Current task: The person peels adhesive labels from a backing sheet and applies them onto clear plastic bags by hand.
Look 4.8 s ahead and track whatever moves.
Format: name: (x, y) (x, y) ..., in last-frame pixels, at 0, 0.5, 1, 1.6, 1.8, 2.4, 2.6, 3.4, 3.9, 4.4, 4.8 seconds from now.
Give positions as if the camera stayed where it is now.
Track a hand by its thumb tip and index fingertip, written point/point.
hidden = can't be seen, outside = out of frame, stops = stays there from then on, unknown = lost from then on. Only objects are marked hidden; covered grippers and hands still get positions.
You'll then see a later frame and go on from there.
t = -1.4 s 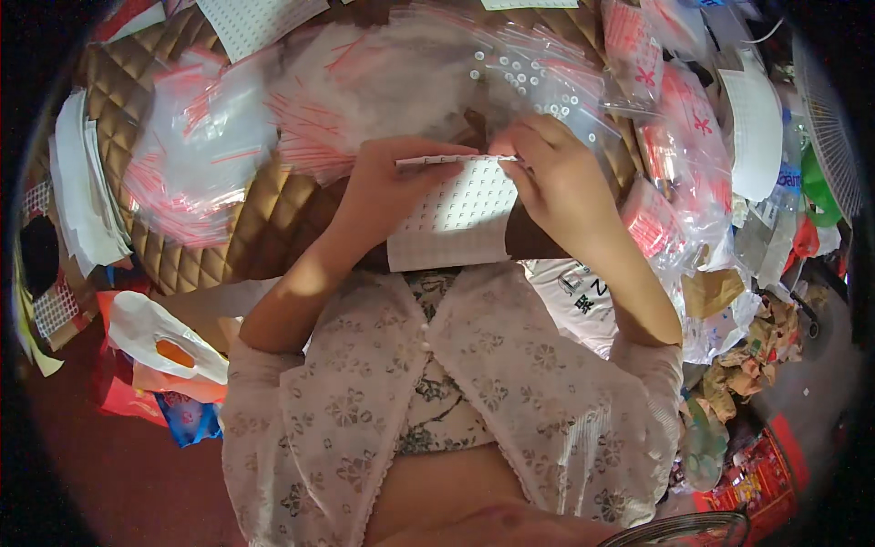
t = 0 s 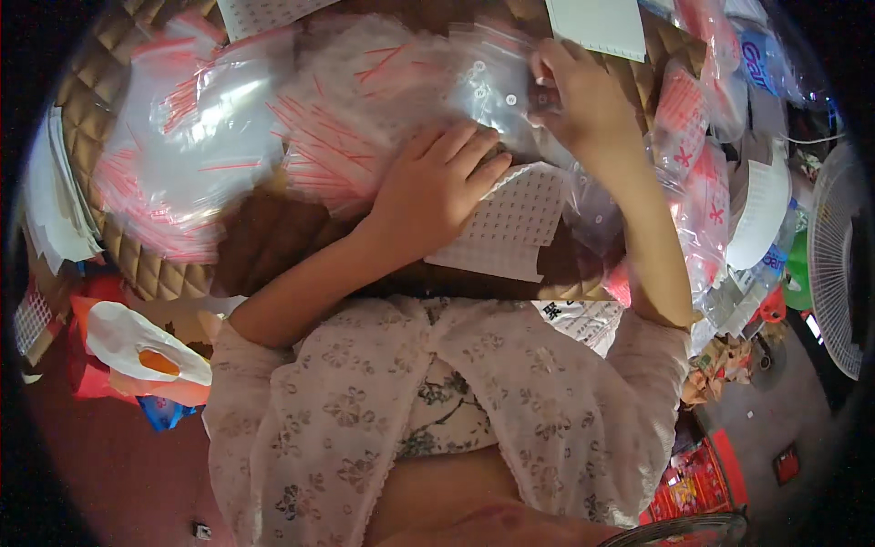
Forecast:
white label backing sheet: (503, 223) (503, 223) (502, 228) (485, 259) (484, 256) (507, 252) (507, 252) (507, 252) (499, 261) (482, 288) (509, 260)
left hand: (480, 192)/(501, 160) (484, 197)/(506, 167) (487, 204)/(507, 177) (475, 203)/(467, 225) (465, 200)/(459, 209) (493, 210)/(504, 181) (495, 216)/(505, 187) (498, 215)/(502, 189) (483, 242)/(487, 226) (476, 246)/(465, 248) (480, 210)/(498, 181)
right hand: (537, 95)/(540, 65) (500, 123)/(511, 93) (561, 101)/(569, 75) (508, 214)/(502, 199) (529, 206)/(523, 187) (526, 98)/(518, 62) (498, 124)/(497, 81) (499, 131)/(512, 125) (571, 133)/(594, 120) (489, 248)/(498, 243) (520, 117)/(536, 74)

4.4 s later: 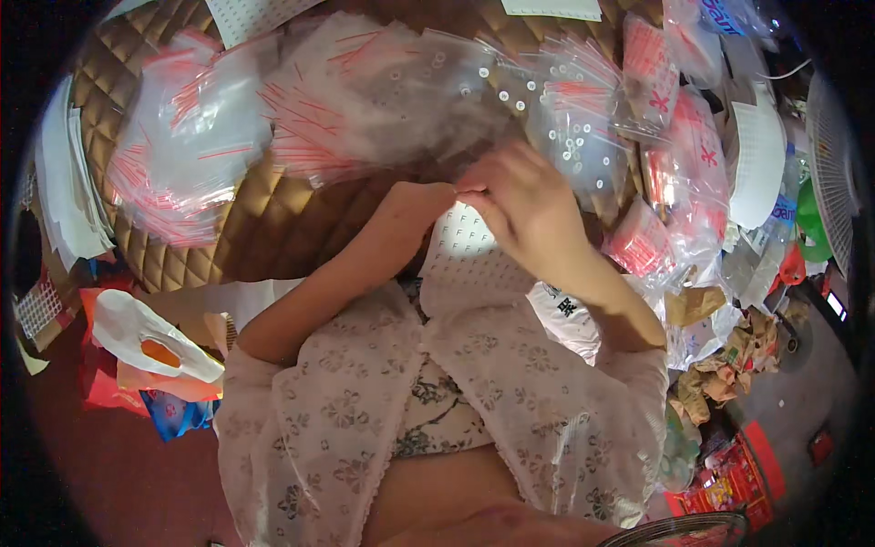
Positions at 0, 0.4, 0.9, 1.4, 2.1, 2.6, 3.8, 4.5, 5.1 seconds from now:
white label backing sheet: (469, 253) (493, 221) (493, 221) (493, 221) (493, 221) (467, 232) (445, 243) (473, 227) (473, 227)
left hand: (454, 205)/(447, 214) (462, 180)/(474, 149) (466, 185)/(474, 152) (469, 178)/(479, 143) (464, 184)/(482, 158) (413, 160)/(412, 157) (427, 179)/(442, 178) (469, 202)/(482, 167) (433, 175)/(447, 142)
right hand: (467, 205)/(475, 198) (490, 91)/(495, 47) (508, 79)/(519, 43) (512, 92)/(528, 44) (511, 103)/(537, 85) (515, 198)/(521, 190) (510, 219)/(482, 191) (489, 114)/(473, 82) (491, 126)/(519, 81)

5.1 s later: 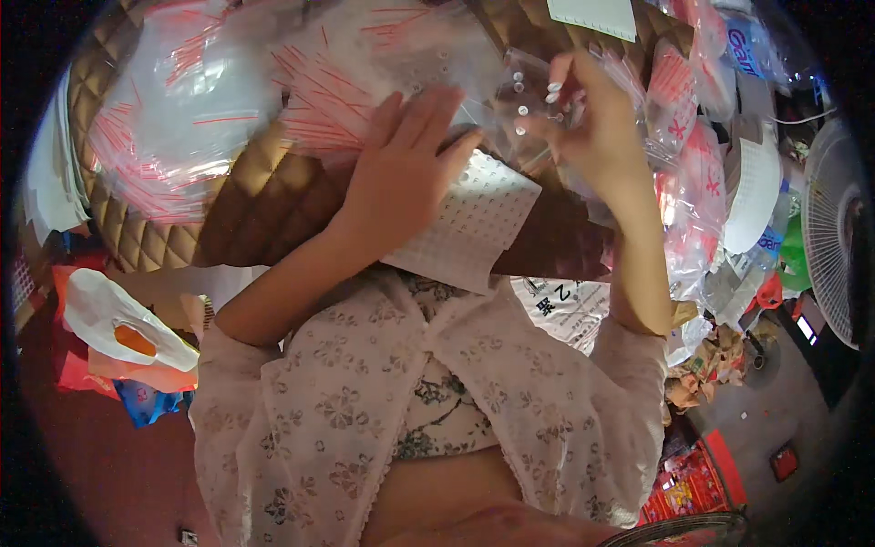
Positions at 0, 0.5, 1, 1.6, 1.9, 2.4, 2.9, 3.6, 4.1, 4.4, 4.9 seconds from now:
left hand: (450, 168)/(469, 136) (455, 173)/(474, 146) (463, 185)/(483, 152) (503, 158)/(500, 138) (489, 153)/(486, 140) (477, 165)/(476, 149) (490, 187)/(485, 176) (456, 218)/(460, 202) (466, 201)/(466, 187) (473, 169)/(466, 162) (471, 167)/(468, 158)
right hand: (520, 127)/(558, 88) (532, 94)/(550, 56) (530, 79)/(555, 46) (531, 139)/(539, 124) (539, 153)/(538, 143) (572, 136)/(574, 123) (536, 134)/(568, 116) (551, 155)/(586, 115) (538, 105)/(555, 90) (562, 91)/(577, 83) (517, 102)/(525, 93)

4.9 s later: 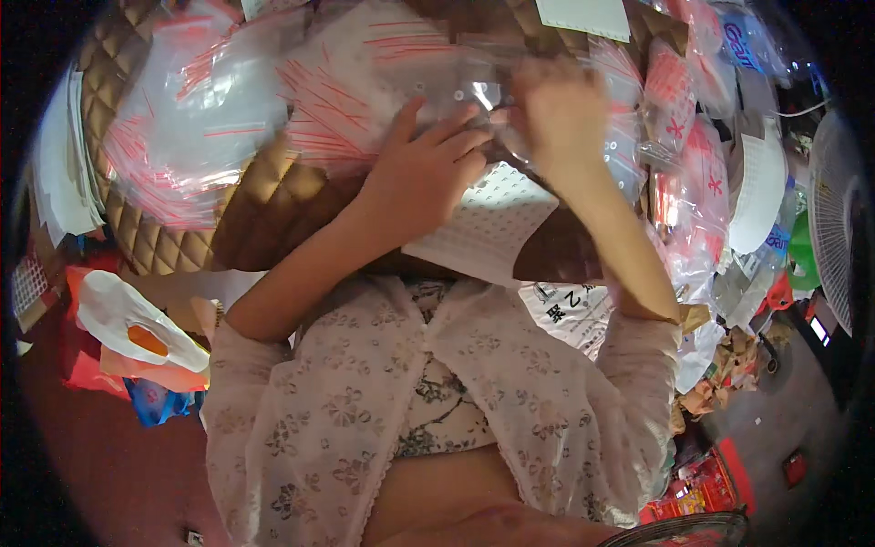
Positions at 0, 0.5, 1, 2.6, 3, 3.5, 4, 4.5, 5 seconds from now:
white label backing sheet: (483, 223) (472, 193) (485, 257) (465, 242) (495, 238) (495, 238) (495, 238) (489, 236) (472, 252)
left hand: (469, 175)/(466, 166) (464, 131)/(460, 121) (482, 210)/(480, 196) (439, 185)/(453, 204) (470, 199)/(482, 167) (465, 199)/(474, 160) (459, 194)/(468, 156) (460, 210)/(476, 182) (446, 201)/(455, 222)
right hand: (514, 110)/(520, 100) (579, 112)/(568, 99) (559, 107)/(545, 98) (477, 220)/(459, 196) (490, 84)/(485, 55) (497, 70)/(493, 42) (519, 89)/(525, 51) (530, 93)/(536, 82) (461, 198)/(463, 189)

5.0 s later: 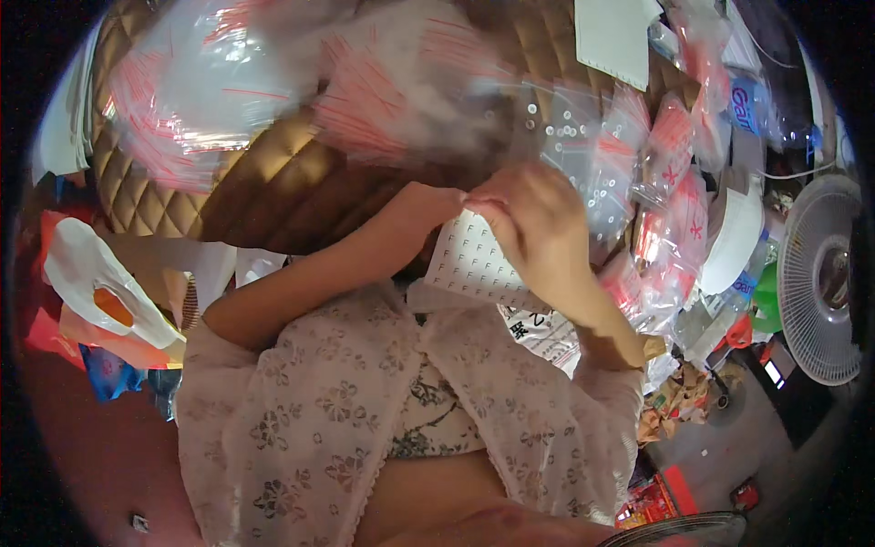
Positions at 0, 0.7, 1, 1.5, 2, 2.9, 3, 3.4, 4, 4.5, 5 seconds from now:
white label backing sheet: (472, 260) (482, 247) (480, 227) (463, 236) (465, 233) (445, 230) (439, 237) (466, 248) stops
left hand: (460, 206)/(462, 229) (464, 207)/(479, 178) (455, 198)/(462, 179) (472, 203)/(469, 185) (489, 197)/(494, 184) (445, 166)/(451, 166) (437, 186)/(450, 173) (465, 199)/(493, 171) (462, 200)/(484, 167) (458, 190)/(476, 160) (479, 194)/(471, 194)
right hand: (479, 206)/(483, 199) (502, 112)/(517, 107) (522, 196)/(537, 160) (527, 211)/(537, 209) (542, 223)/(548, 204) (505, 237)/(500, 222) (514, 198)/(519, 180) (518, 105)/(517, 75) (504, 114)/(525, 83) (498, 103)/(521, 95) (495, 197)/(491, 177)

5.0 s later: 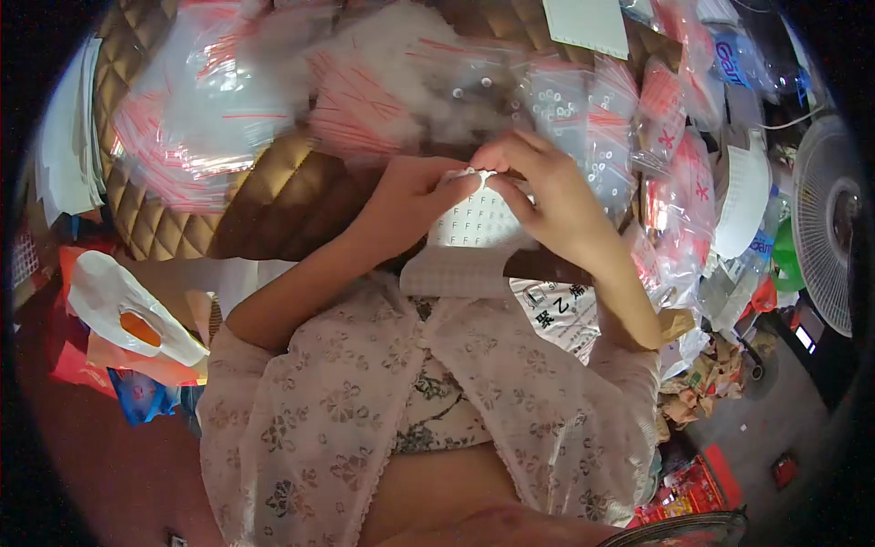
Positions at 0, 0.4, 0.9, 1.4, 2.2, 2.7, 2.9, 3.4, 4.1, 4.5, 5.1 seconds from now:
white label backing sheet: (468, 235) (452, 238) (478, 229) (478, 229) (464, 253) (459, 209) (434, 210) (460, 201) (470, 222) (432, 224) (486, 240)
left hand: (475, 181)/(470, 184) (454, 174)/(462, 196) (454, 185)/(465, 152) (459, 188)/(470, 155) (456, 200)/(471, 209) (412, 164)/(439, 186) (398, 156)/(422, 171) (413, 164)/(427, 138) (430, 183)/(450, 164) (389, 147)/(394, 153) (461, 174)/(461, 160)
right hand: (491, 182)/(483, 163) (484, 205)/(472, 197) (488, 101)/(482, 64) (478, 90)/(480, 67) (454, 210)/(460, 188) (450, 147)/(449, 141) (440, 147)/(430, 142) (481, 93)/(494, 51) (483, 89)/(488, 75) (474, 199)/(487, 153) (540, 205)/(544, 197)

